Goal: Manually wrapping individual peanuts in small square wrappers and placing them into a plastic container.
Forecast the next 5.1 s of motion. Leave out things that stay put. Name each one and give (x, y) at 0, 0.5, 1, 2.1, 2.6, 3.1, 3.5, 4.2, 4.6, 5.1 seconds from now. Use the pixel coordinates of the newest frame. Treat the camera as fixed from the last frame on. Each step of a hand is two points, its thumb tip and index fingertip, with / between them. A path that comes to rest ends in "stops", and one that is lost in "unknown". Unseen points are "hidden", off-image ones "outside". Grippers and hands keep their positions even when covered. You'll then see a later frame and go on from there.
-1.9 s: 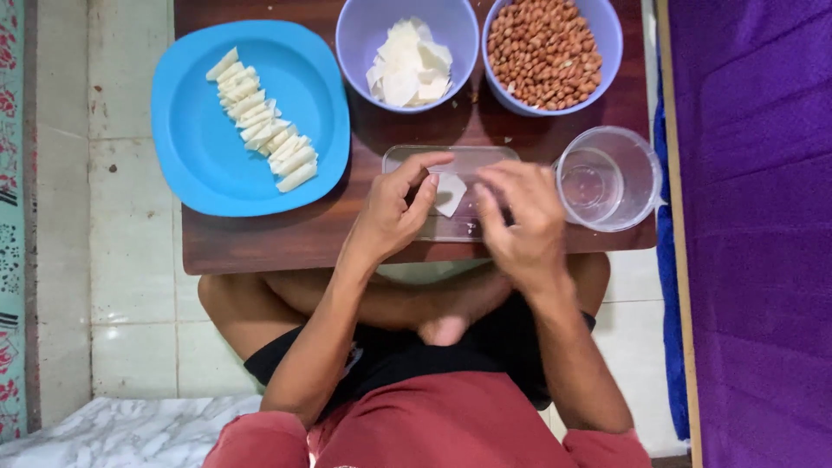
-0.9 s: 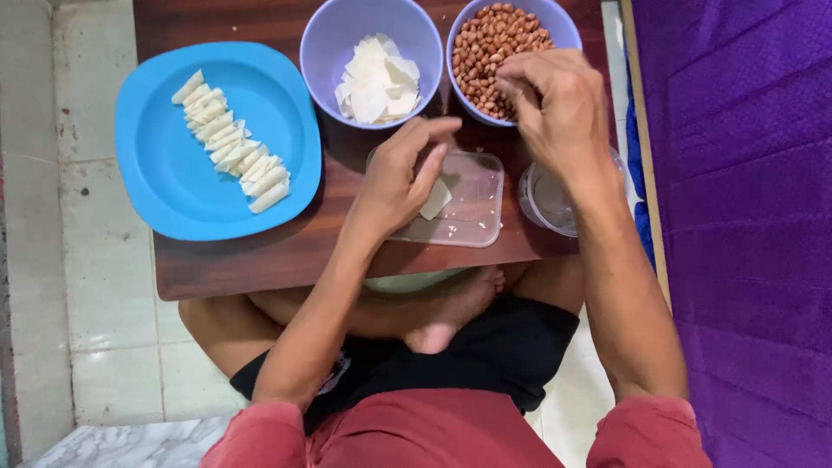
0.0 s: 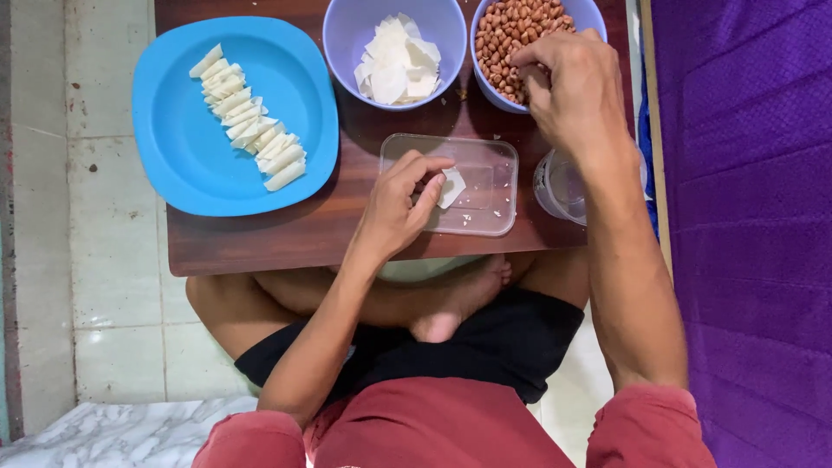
single peanut: hidden (521, 85) (443, 198) hidden hidden hidden hidden hidden hidden hidden
left hand: (439, 184)/(450, 165) (434, 187)/(443, 171) (436, 201)/(442, 196) (429, 202)/(431, 196) (434, 203)/(434, 195) (436, 198)/(436, 194) (438, 196)/(436, 193) (439, 193)/(435, 190) (439, 189)/(436, 187) (444, 186)/(438, 183)
right hand: (534, 68)/(519, 62) (528, 84)/(521, 76) (448, 196)/(446, 195) (439, 203)/(436, 196) (439, 196)/(440, 192) (445, 192)/(446, 188) (445, 195)/(443, 188) (445, 196)/(446, 187) (450, 189)/(452, 184) (450, 191)/(450, 184)

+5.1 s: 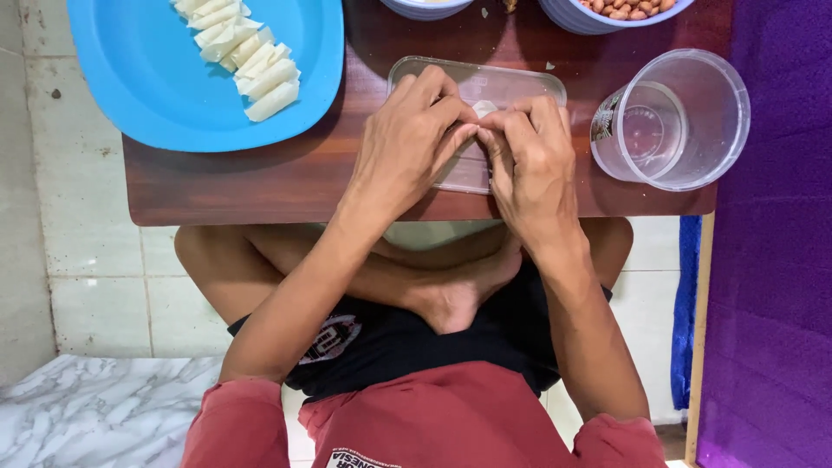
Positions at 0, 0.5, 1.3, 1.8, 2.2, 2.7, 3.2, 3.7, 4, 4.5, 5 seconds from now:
small white wrapper: (482, 112) (486, 112) (462, 102) (455, 103) (455, 114) (453, 126) (459, 108) (450, 101) (495, 131) (580, 143) (587, 148)
left hand: (474, 125)/(467, 120) (469, 130)/(472, 115) (458, 116)/(457, 107) (459, 112)/(451, 110) (461, 129)/(437, 115) (475, 151)/(457, 119) (458, 124)/(462, 110) (452, 117)/(455, 90) (493, 144)/(489, 80) (576, 156)/(584, 96) (580, 161)/(566, 90)
right hand: (482, 131)/(482, 121) (482, 130)/(482, 118) (473, 107)/(461, 124) (467, 108)/(458, 105) (468, 123)/(449, 118) (453, 137)/(438, 147) (476, 112)/(455, 128) (466, 118)/(465, 96) (513, 135)/(513, 109) (645, 140)/(643, 150) (668, 207)/(613, 157)

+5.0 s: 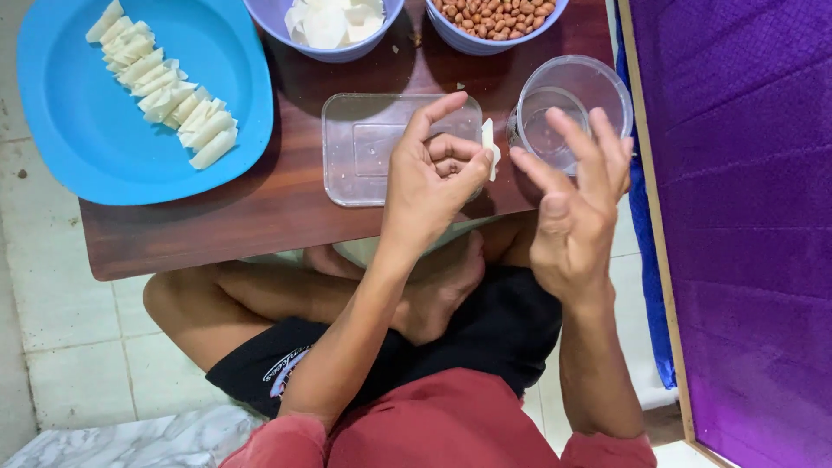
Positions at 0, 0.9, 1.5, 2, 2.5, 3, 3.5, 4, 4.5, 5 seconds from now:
small white wrapper: (490, 148) (486, 167) (506, 181) (508, 175) (496, 176) (473, 209) (435, 220) (430, 223) (412, 207) (260, 219)
left hand: (485, 161)/(462, 101) (482, 182)/(458, 118) (495, 201)/(474, 123) (500, 199)/(478, 126) (490, 197)/(478, 133) (482, 229)/(482, 178) (436, 237)/(434, 212) (431, 239)/(429, 216) (417, 225)/(418, 198) (237, 216)/(238, 206)
right hand: (550, 189)/(508, 153) (500, 207)/(490, 167) (519, 193)/(519, 172) (509, 191)/(515, 185) (497, 200)/(503, 186) (476, 233)/(472, 217) (433, 233)/(434, 227) (427, 233)/(426, 223) (418, 223)/(419, 216) (266, 225)/(264, 220)

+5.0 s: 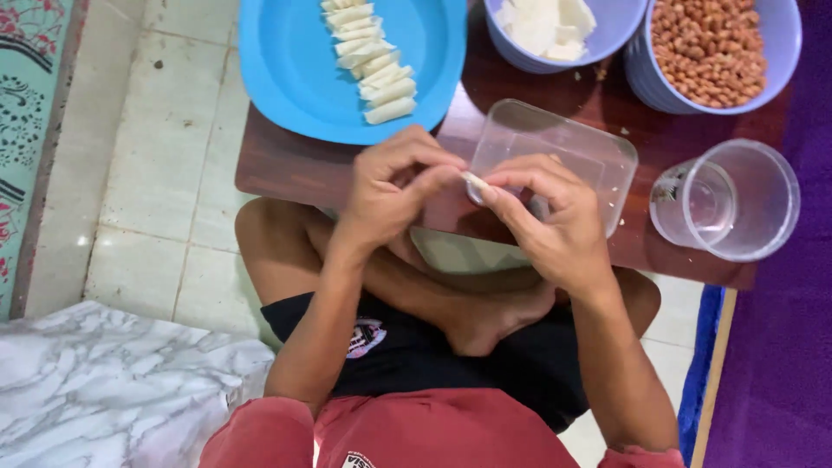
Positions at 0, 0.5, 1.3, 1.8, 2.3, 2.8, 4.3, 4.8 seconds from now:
small white wrapper: (477, 183) (347, 41) (319, 15) (349, 54) (521, 143) (581, 189) stops
left hand: (461, 173)/(463, 165) (283, 34)/(288, 11) (305, 38)/(305, 12) (346, 69)/(337, 50) (498, 152)/(504, 136) (576, 177)/(572, 185) (563, 203)/(563, 200) (569, 205)/(564, 202)
right hand: (479, 191)/(478, 186) (369, 46)/(364, 37) (354, 24)/(335, 14) (396, 61)/(384, 45) (550, 161)/(553, 131) (576, 199)/(591, 191) (568, 207)/(575, 194) (578, 208)/(584, 194)

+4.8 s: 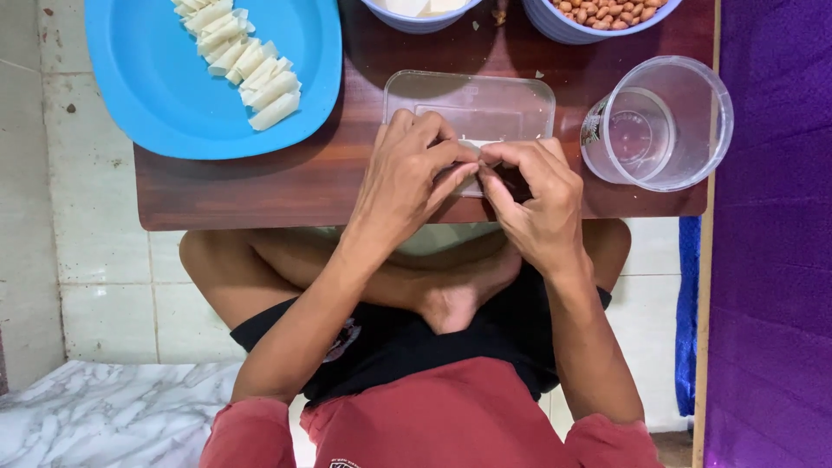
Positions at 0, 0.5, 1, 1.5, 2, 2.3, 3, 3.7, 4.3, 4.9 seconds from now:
small white wrapper: (476, 151) (480, 149) (482, 145) (486, 143) (488, 139) (484, 131) (483, 124) (482, 125) (470, 140) (468, 128)
left hand: (474, 166)/(469, 164) (474, 163)/(471, 163) (477, 157)/(473, 160) (475, 154)/(464, 158) (476, 151)/(469, 152) (477, 146)/(471, 145) (480, 137)/(472, 137) (478, 136)/(468, 135) (465, 148)/(476, 127) (473, 143)/(467, 138)
right hand: (482, 167)/(480, 153) (486, 161)/(491, 159) (487, 160)/(480, 159) (480, 157)/(486, 158) (485, 154)/(486, 153) (483, 145)/(484, 145) (485, 135)/(487, 139) (481, 136)/(483, 136) (476, 141)/(466, 156) (475, 141)/(469, 130)

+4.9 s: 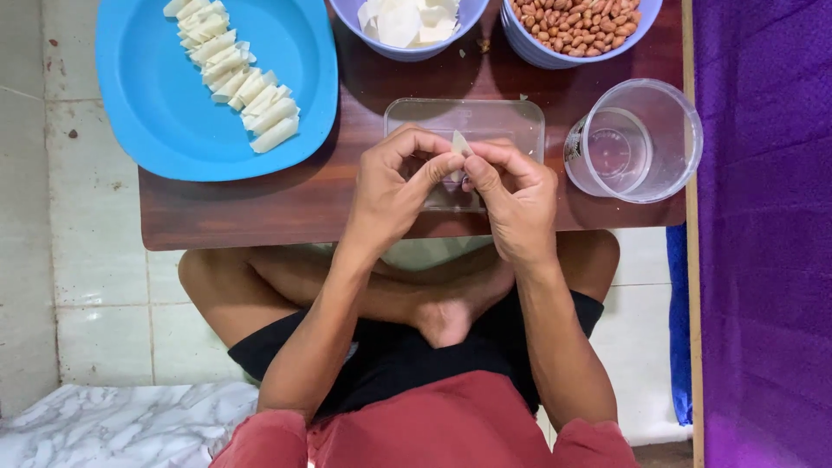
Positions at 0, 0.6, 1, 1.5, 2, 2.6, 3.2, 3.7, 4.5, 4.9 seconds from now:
small white wrapper: (460, 146) (458, 147) (453, 151) (447, 168) (451, 166) (443, 169) (443, 172) (359, 187) (163, 88) (132, 54)
left hand: (466, 160)/(459, 156) (468, 158)/(465, 148) (467, 163)/(455, 148) (466, 191)/(443, 153) (466, 181)/(460, 160) (455, 178)/(453, 160) (454, 180)/(452, 167) (356, 199)/(352, 187) (158, 95)/(151, 94) (123, 65)/(121, 62)
right hand: (467, 158)/(462, 147) (471, 156)/(461, 149) (469, 167)/(455, 151) (461, 183)/(447, 167) (460, 173)/(450, 167) (452, 180)/(458, 163) (452, 180)/(458, 164) (369, 187)/(368, 179) (182, 78)/(170, 74) (151, 46)/(147, 42)

